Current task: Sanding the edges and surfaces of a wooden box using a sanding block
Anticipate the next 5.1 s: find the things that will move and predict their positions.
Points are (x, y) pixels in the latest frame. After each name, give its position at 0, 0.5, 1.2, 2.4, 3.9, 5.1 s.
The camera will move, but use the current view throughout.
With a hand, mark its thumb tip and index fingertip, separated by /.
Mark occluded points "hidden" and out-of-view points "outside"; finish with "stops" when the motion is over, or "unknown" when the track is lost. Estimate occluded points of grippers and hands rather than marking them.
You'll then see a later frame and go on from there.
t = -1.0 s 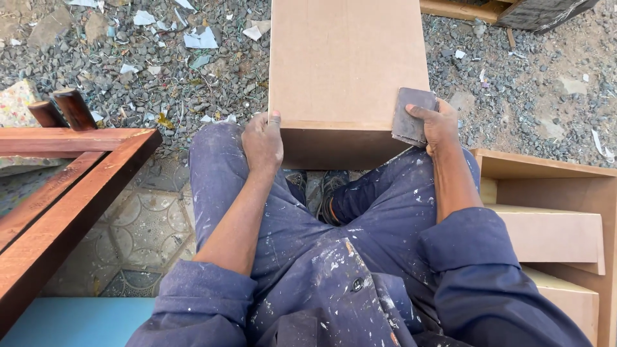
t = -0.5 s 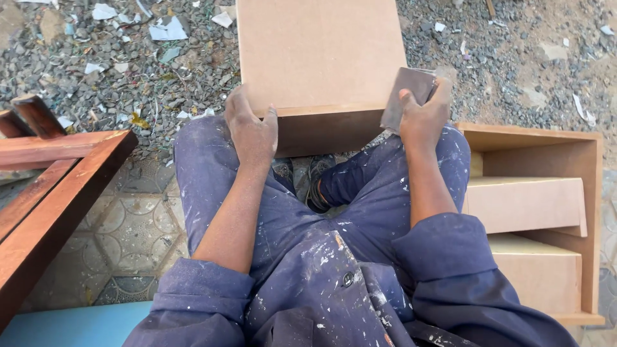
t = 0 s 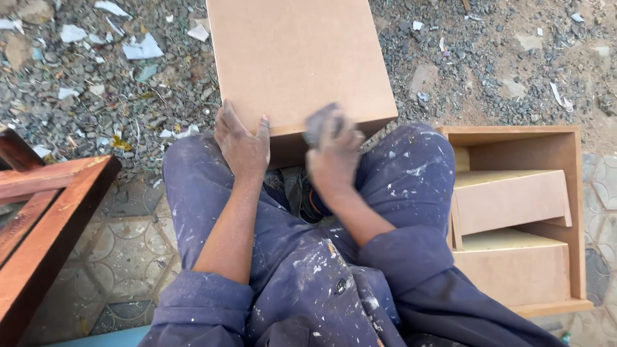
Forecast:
gray sanding block: (325, 125) (316, 126) (310, 139) (347, 127) (264, 134) (301, 113)
plain light wooden box: (301, 69) (301, 72) (289, 85) (294, 89) stops
left hand: (264, 121)/(227, 103) (262, 119)/(227, 98) (228, 123)/(217, 118) (292, 140)/(269, 114) (241, 113)/(219, 108) (228, 118)/(215, 108)
right hand: (318, 149)/(334, 113) (296, 147)/(327, 113) (301, 161)/(317, 132) (339, 118)/(358, 94) (260, 158)/(253, 119) (290, 116)/(285, 86)

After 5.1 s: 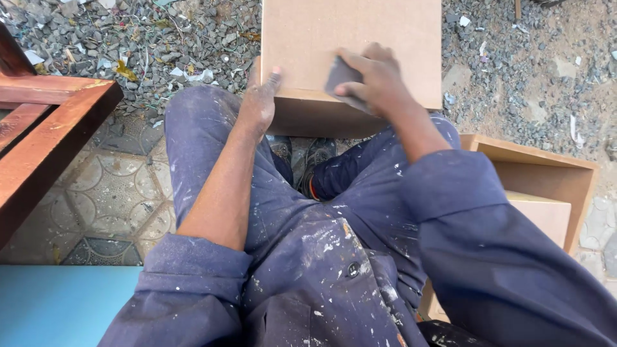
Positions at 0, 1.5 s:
gray sanding block: (349, 84) (327, 108)
left hand: (275, 70)/(258, 58) (277, 74)/(264, 70)
right hand: (337, 84)/(338, 51) (320, 131)/(338, 92)

